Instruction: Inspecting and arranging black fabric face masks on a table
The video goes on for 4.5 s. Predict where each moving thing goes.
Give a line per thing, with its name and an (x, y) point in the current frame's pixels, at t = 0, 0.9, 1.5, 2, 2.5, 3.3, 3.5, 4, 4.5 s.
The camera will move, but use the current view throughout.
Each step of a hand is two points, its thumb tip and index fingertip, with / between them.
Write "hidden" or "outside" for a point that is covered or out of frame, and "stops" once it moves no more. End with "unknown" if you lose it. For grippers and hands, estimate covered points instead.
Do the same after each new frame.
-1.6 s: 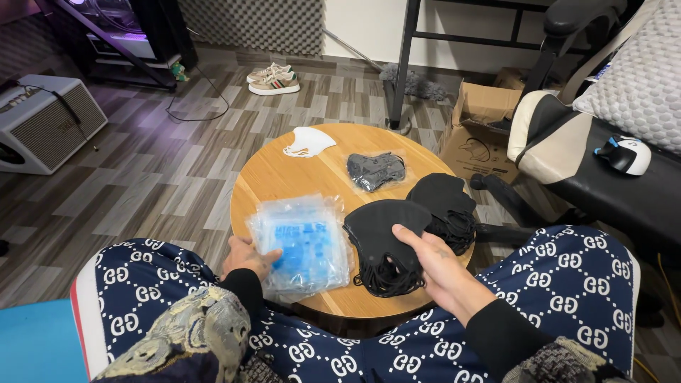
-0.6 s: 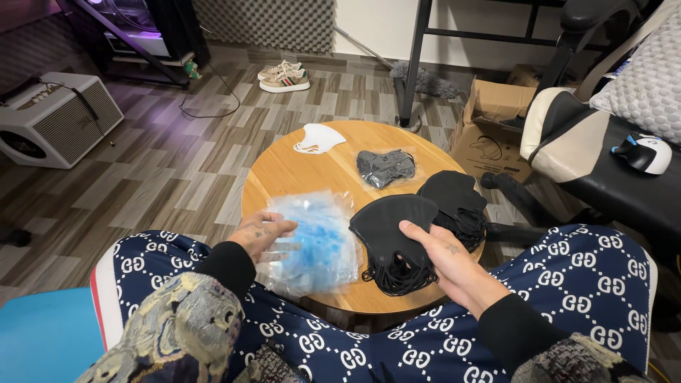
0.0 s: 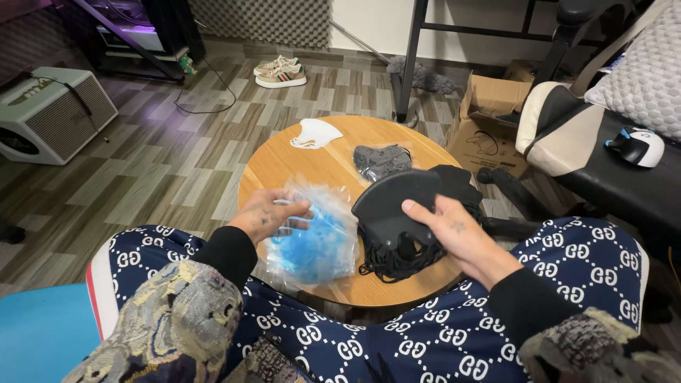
thin bundle of black masks: (396, 207) (390, 209) (394, 202) (398, 179) (379, 208) (360, 226) (364, 220) (355, 222) (358, 215)
clear plastic bag: (311, 232) (313, 237) (311, 224) (333, 213) (358, 212) (352, 225) (350, 212) (361, 219) (364, 215)
left hand: (311, 205)/(304, 206) (313, 214)/(308, 207) (316, 197)/(313, 194) (349, 198)/(343, 189) (363, 211)/(358, 204) (321, 147)/(306, 131) (326, 204)/(317, 205) (361, 217)/(351, 230) (365, 209)/(352, 220)
right hand: (399, 204)/(398, 201) (394, 203)/(394, 196) (397, 198)/(398, 194) (402, 176)/(402, 172) (370, 214)/(395, 212) (378, 228)/(375, 230) (385, 222)/(380, 226) (363, 224)/(365, 232) (375, 213)/(367, 221)

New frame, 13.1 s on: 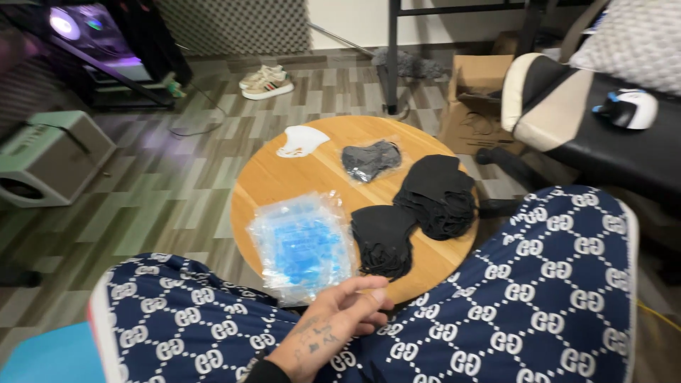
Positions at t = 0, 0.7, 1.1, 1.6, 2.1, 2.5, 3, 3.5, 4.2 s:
thick stack of black masks: hidden hidden outside (365, 213) (348, 207) (355, 206) (378, 219) (367, 279) (365, 248)
left hand: (380, 291)/(390, 283) (378, 277)/(393, 275) (374, 259)/(393, 251) (345, 178)/(336, 207) (336, 196)/(357, 212) (335, 191)/(371, 203) (342, 227)/(308, 235) (372, 231)/(358, 213) (350, 195)/(364, 216)

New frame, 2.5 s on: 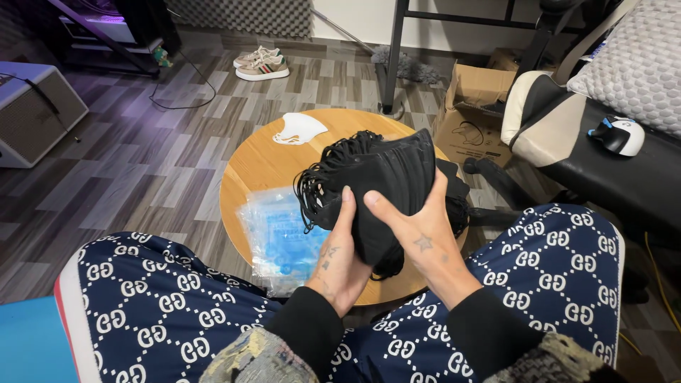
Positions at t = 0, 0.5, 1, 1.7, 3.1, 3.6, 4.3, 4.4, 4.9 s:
thick stack of black masks: hidden (399, 209) hidden hidden (392, 235) (388, 274) stops
left hand: (356, 172)/(382, 190) (357, 211)/(309, 217) (392, 216)/(367, 198) (374, 177)/(373, 203) (363, 236)/(337, 225) (318, 258)/(297, 236) (328, 252)/(329, 237) stops
right hand: (360, 189)/(421, 159) (399, 193)/(417, 184) (388, 215)/(387, 196) (444, 143)/(385, 174) (382, 215)/(419, 217) (407, 213)/(439, 207) (398, 220)/(413, 194) (397, 219)/(415, 193) (412, 205)/(417, 197)

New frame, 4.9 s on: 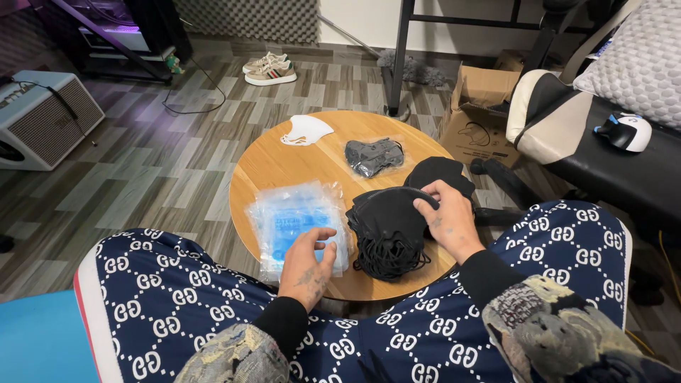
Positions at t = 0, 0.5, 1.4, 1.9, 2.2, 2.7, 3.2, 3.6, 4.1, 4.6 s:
black fabric face mask: (396, 209) (362, 221) (326, 234) (326, 235) (326, 234) (316, 222) (327, 213) (339, 230) (351, 222) (348, 217)
black fabric face mask: hidden hidden hidden (396, 213) (393, 211) (359, 237) (353, 231) (352, 231) (353, 222) (351, 217)
left hand: (333, 243)/(335, 233) (344, 197)/(352, 214) (319, 223)/(317, 232) (320, 221)/(313, 231) (322, 217)/(315, 227) (330, 216)/(336, 227) (314, 194)/(333, 215) (327, 197)/(326, 201) (307, 191)/(323, 185) (299, 186)/(326, 181)
right hand: (416, 200)/(421, 192) (382, 196)/(377, 193) (401, 227)/(413, 193) (410, 215)/(425, 197) (420, 199)/(422, 194) (378, 211)/(370, 213) (365, 209)/(370, 200) (363, 198)/(355, 205) (372, 196)/(363, 212) (366, 188)/(369, 210)

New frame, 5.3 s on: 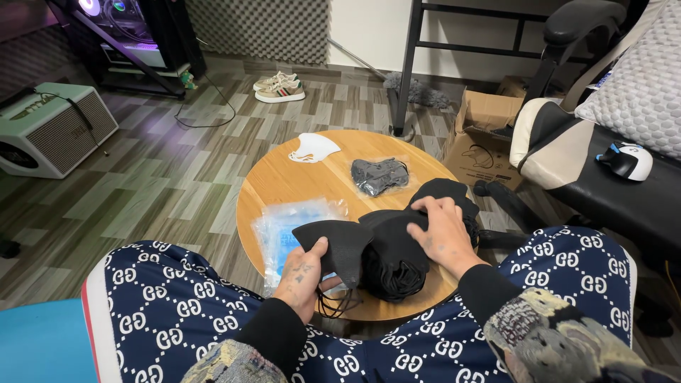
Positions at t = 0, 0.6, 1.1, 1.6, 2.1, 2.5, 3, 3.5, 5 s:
black fabric face mask: (336, 246) (339, 247) (342, 244) (333, 238) (348, 244) (358, 244) (366, 243) (360, 241) (339, 241)
black fabric face mask: (338, 246) (341, 247) (344, 244) (336, 238) (350, 244) (360, 244) (367, 243) (361, 241) (342, 241)
black fabric face mask: hidden (402, 230) (416, 227) (361, 243) (360, 241) (363, 244) (367, 243) (363, 241) (342, 241)
left hand: (323, 239)/(329, 245) (326, 241)/(335, 244) (330, 236)/(340, 239) (347, 232)/(353, 236) (318, 206)/(341, 226) (347, 206)/(339, 222) (327, 218)/(335, 207) (343, 216)/(367, 228) (331, 236)/(335, 248)
right hand: (409, 227)/(413, 210) (413, 229)/(423, 215) (430, 202)/(420, 206) (376, 226)/(378, 221) (380, 223)/(382, 217) (376, 217)/(369, 220) (381, 217)/(372, 230) (372, 208)/(371, 223) (416, 204)/(410, 207)

